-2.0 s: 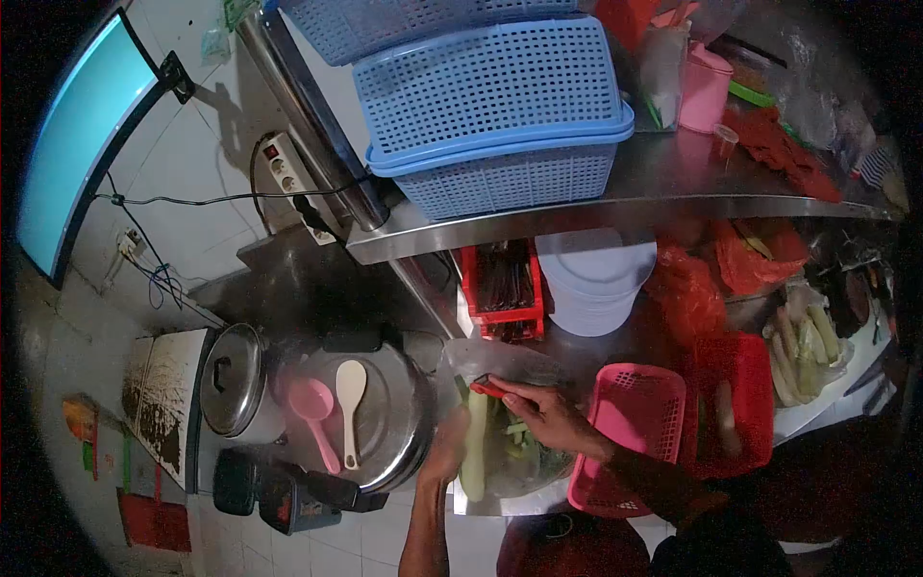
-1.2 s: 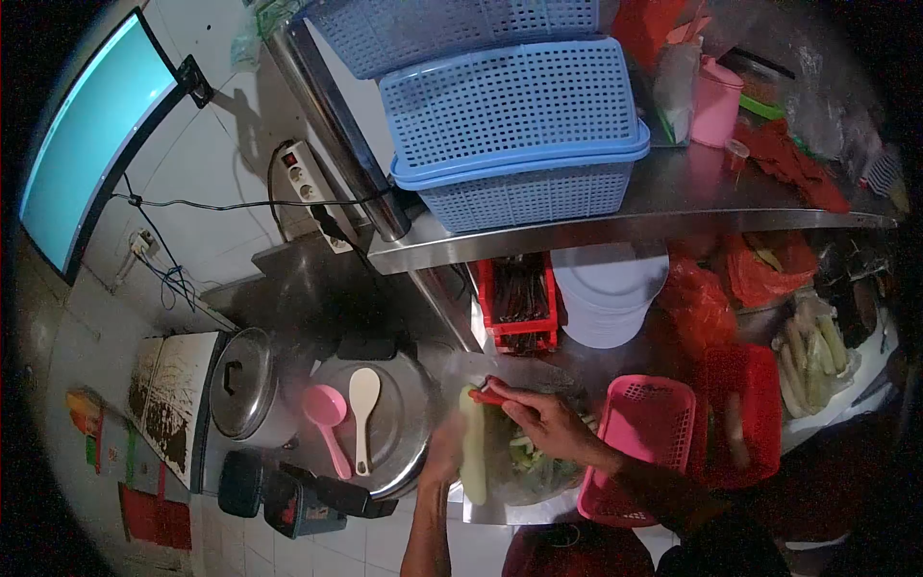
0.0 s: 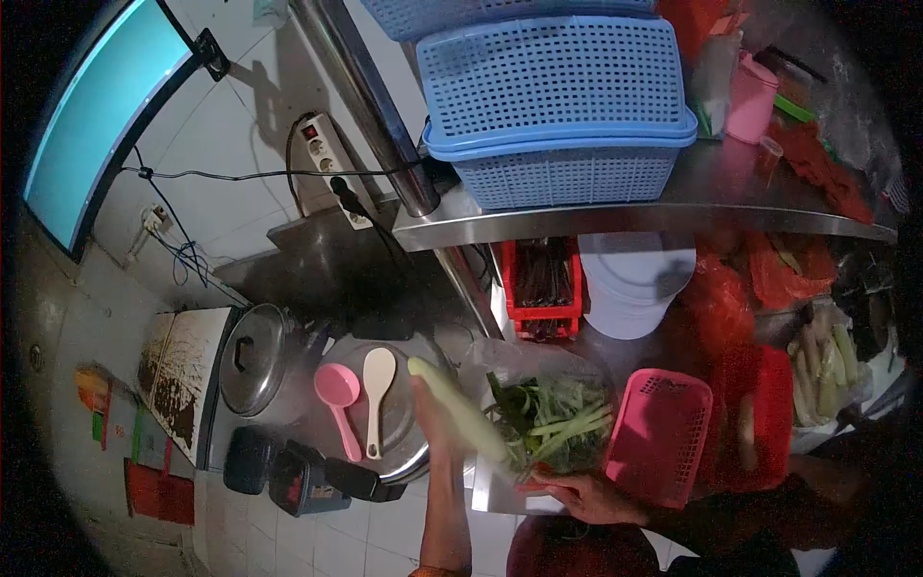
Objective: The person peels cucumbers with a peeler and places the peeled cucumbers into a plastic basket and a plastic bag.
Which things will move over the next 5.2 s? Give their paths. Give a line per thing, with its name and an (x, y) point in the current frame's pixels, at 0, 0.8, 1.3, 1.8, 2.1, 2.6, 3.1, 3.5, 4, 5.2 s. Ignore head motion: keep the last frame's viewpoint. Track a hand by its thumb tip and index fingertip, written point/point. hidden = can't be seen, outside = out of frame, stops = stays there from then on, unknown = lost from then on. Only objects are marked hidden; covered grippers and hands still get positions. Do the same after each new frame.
red peeler: (532, 483) (535, 475) (494, 385) (556, 443) (541, 405) (529, 459) (499, 367) (532, 474) (503, 422) hidden
long peeled cucumber: (459, 411) (459, 409) (484, 432) (484, 434) (505, 430) (469, 405) (491, 425) (456, 406) (471, 403) (626, 439)
left hand: (418, 375)/(443, 374) (418, 369)/(443, 364) (463, 386)/(481, 379) (435, 387)/(473, 383) (473, 401)/(500, 394) (427, 379)/(457, 370) (462, 391)/(485, 383) (412, 375)/(444, 368) (437, 373)/(461, 366) (648, 415)/(642, 415)
right hand: (546, 485)/(533, 465) (547, 479)/(535, 457) (517, 399)/(502, 371) (574, 459)/(559, 435) (563, 419)/(548, 389) (542, 468)/(529, 445) (524, 382)/(510, 351) (547, 477)/(532, 459) (523, 437)/(511, 412) (749, 434)/(761, 403)

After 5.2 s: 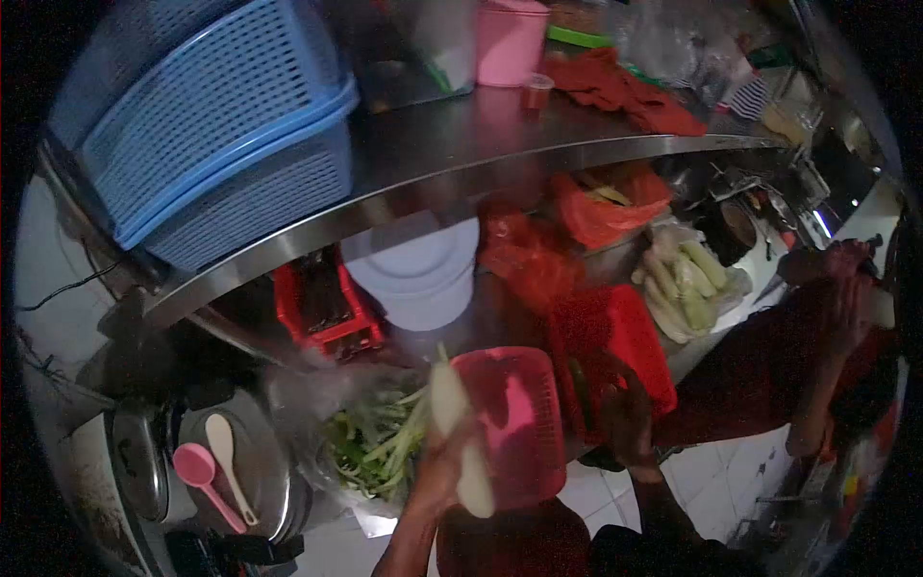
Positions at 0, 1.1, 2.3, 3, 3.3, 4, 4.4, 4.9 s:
red peeler: hidden (714, 356) (361, 442) (361, 433) (303, 426) (279, 421) (364, 489) (369, 509)
long peeled cucumber: (460, 437) (612, 359) stops
short green cucumber: (580, 392) (588, 344) (320, 505) (308, 476) (322, 463) (313, 466) (291, 454) (275, 448)
left hand: (460, 415)/(459, 413) (589, 325)/(598, 332) (313, 479)/(316, 464) (322, 477)/(301, 456) (289, 431)/(306, 422) (263, 426)/(294, 413) (234, 428)/(264, 414) (219, 429)/(249, 415)
right hand: (598, 396)/(600, 361) (700, 365)/(694, 344) (370, 448)/(344, 435) (377, 434)/(354, 422) (322, 426)/(299, 398) (307, 425)/(291, 402) (376, 489)/(354, 470) (377, 500)/(355, 484)

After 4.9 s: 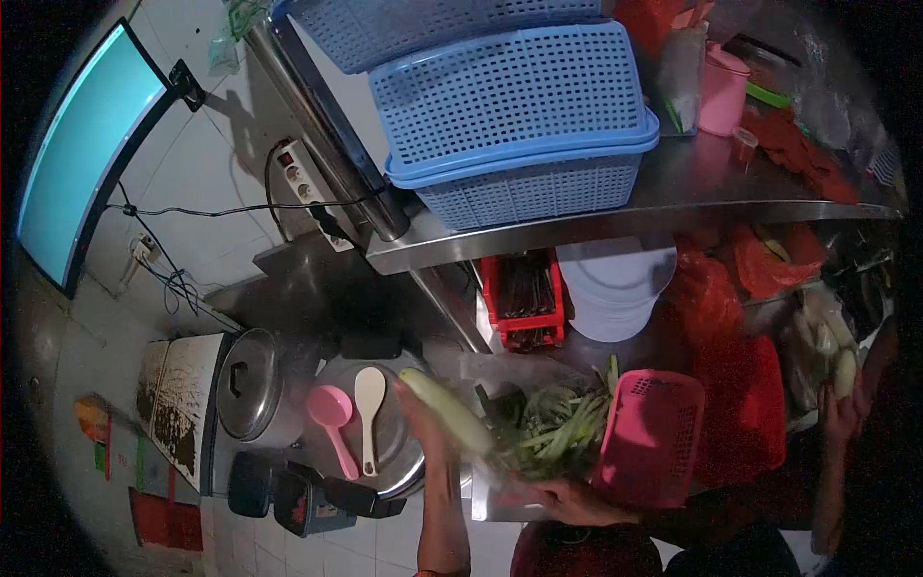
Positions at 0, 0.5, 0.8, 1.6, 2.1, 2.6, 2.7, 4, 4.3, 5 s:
red peeler: (516, 488) (565, 451) (570, 428) (509, 388) (504, 395) (586, 456) (609, 453) hidden hidden hidden
long peeled cucumber: (844, 374) (844, 374) (844, 374) (844, 374) (844, 374) (844, 374) (844, 374) (844, 374) (844, 374) (743, 400)
short green cucumber: (446, 411) (460, 420) (468, 430) (504, 435) (492, 426) (440, 394) (449, 394) hidden hidden hidden
left hand: (398, 380)/(431, 376) (437, 402)/(468, 401) (457, 404)/(481, 400) (492, 411)/(511, 402) (476, 401)/(498, 395) (446, 394)/(461, 390) (448, 396)/(464, 390) unknown
right hand: (528, 481)/(513, 462) (573, 464)/(566, 427) (580, 446)/(579, 411) (532, 402)/(520, 373) (529, 412)/(517, 384) (601, 460)/(595, 424) (604, 461)/(612, 421) (714, 422)/(723, 401) (741, 403)/(744, 389) (723, 407)/(739, 391)

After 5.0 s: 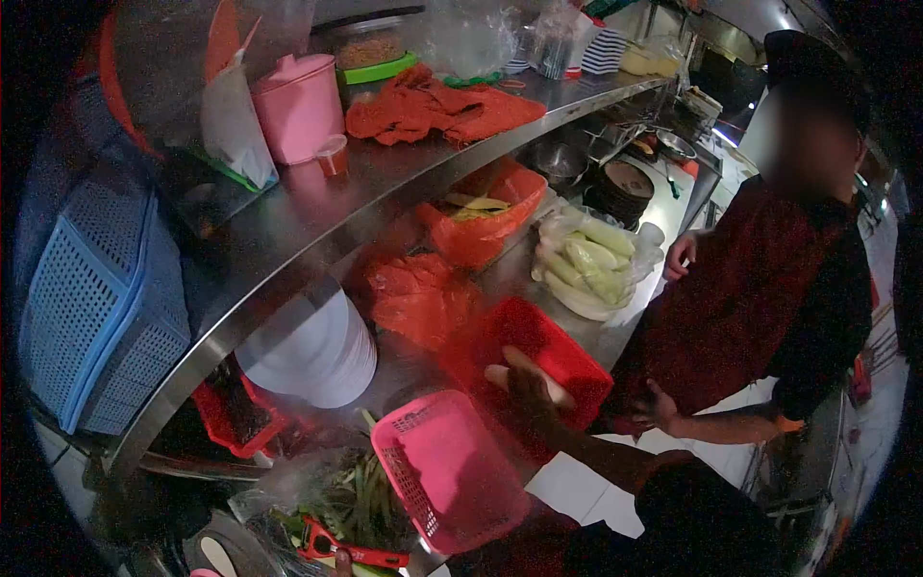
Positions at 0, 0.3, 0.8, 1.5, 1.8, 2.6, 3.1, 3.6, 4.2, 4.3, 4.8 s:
red peeler: hidden (340, 548) (343, 551) (345, 549) (341, 551) (341, 549) (345, 532) (282, 539) (299, 555) outside (243, 546)
long peeled cucumber: (508, 381) (504, 390) (513, 385) (508, 392) (504, 399) stops
short green cucumber: hidden (369, 570) hidden hidden hidden hidden (349, 557) (318, 566) (293, 549) (276, 553) (289, 567)
pale peeled cucumber: (538, 376) (538, 376) (538, 376) (538, 376) (534, 372) (542, 359) (525, 391) stops
right hand: (507, 384)/(511, 362) (503, 397)/(508, 368) (517, 369)/(509, 367) (502, 363)/(501, 366) (524, 361)/(515, 363) (529, 352)/(532, 350) (392, 500)/(371, 466) (298, 539)/(276, 520) (320, 562)/(297, 542) outside/(323, 568) (259, 547)/(239, 529)

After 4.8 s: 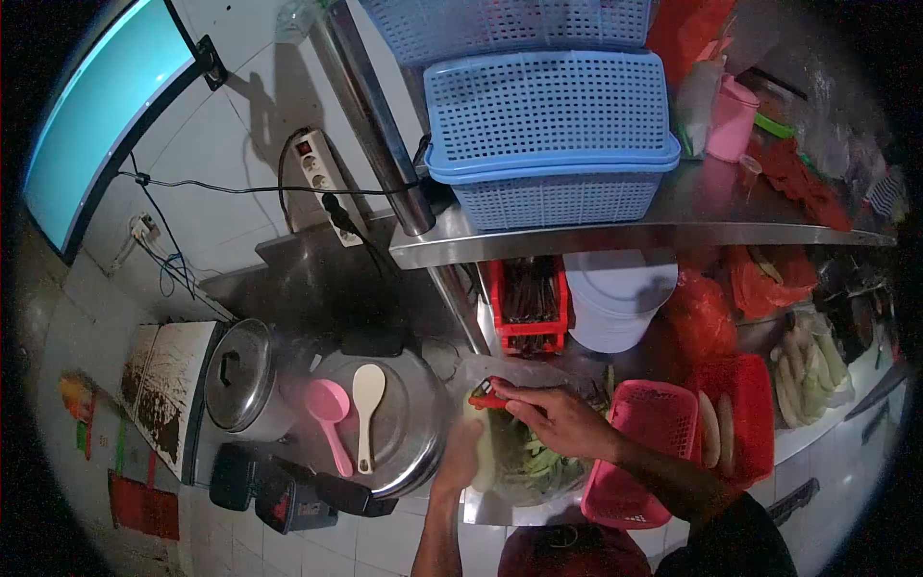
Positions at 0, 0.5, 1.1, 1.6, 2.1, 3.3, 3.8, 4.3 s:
red peeler: (489, 397) (527, 453) (523, 411) (513, 424) (506, 391) (547, 420) (527, 400) (526, 483)
short green cucumber: (479, 440) (462, 416) (489, 431) (488, 422) (493, 436) (479, 430) (500, 432) (459, 411)
left hand: (478, 416)/(492, 408) (424, 389)/(447, 389) (469, 409)/(487, 405) (462, 395)/(485, 390) (471, 404)/(489, 395) (451, 402)/(476, 399) (488, 426)/(490, 406) (441, 399)/(456, 393)
right hand: (511, 406)/(498, 381) (543, 485)/(529, 457) (542, 420)/(528, 394) (532, 442)/(522, 416) (526, 407)/(514, 380) (568, 432)/(556, 407) (549, 414)/(537, 390) (536, 486)/(523, 466)

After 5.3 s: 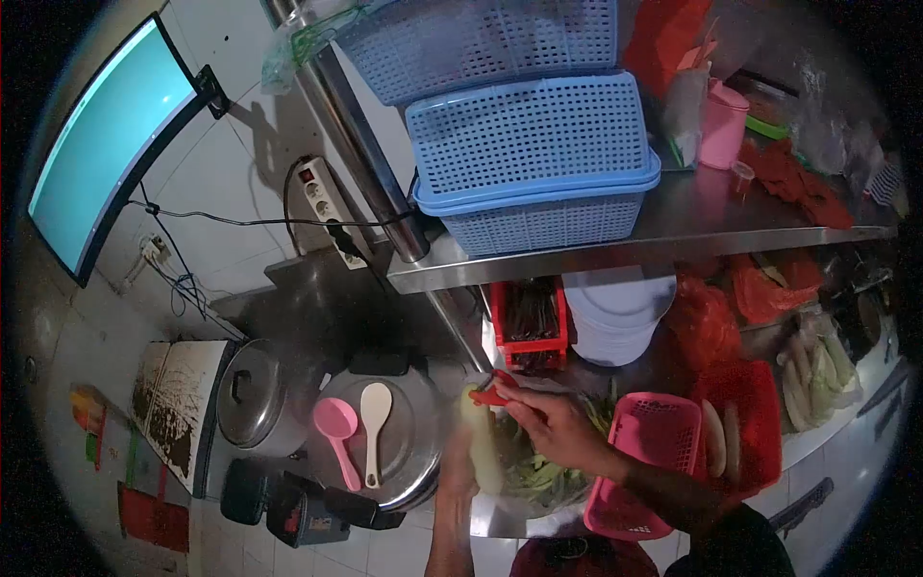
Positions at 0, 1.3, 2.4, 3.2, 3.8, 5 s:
red peeler: (492, 392) (563, 457) hidden hidden hidden hidden
long peeled cucumber: (714, 439) (714, 439) (714, 439) (762, 408) (661, 414) (555, 424)
short green cucumber: (483, 439) (464, 442) (659, 445) (710, 439) (726, 429) (738, 428)
pale peeled cucumber: (733, 441) (733, 441) (733, 441) (735, 437) (737, 433) (750, 434)
left hand: (455, 415)/(483, 408) (440, 428)/(462, 421) (682, 423)/(677, 417) (737, 430)/(722, 413) (653, 393)/(673, 402) (577, 419)/(566, 411)
right hand: (512, 411)/(502, 384) (568, 473)/(572, 433) (748, 437)/(762, 417) (762, 385)/(748, 377) (738, 428)/(746, 405) (718, 449)/(730, 421)

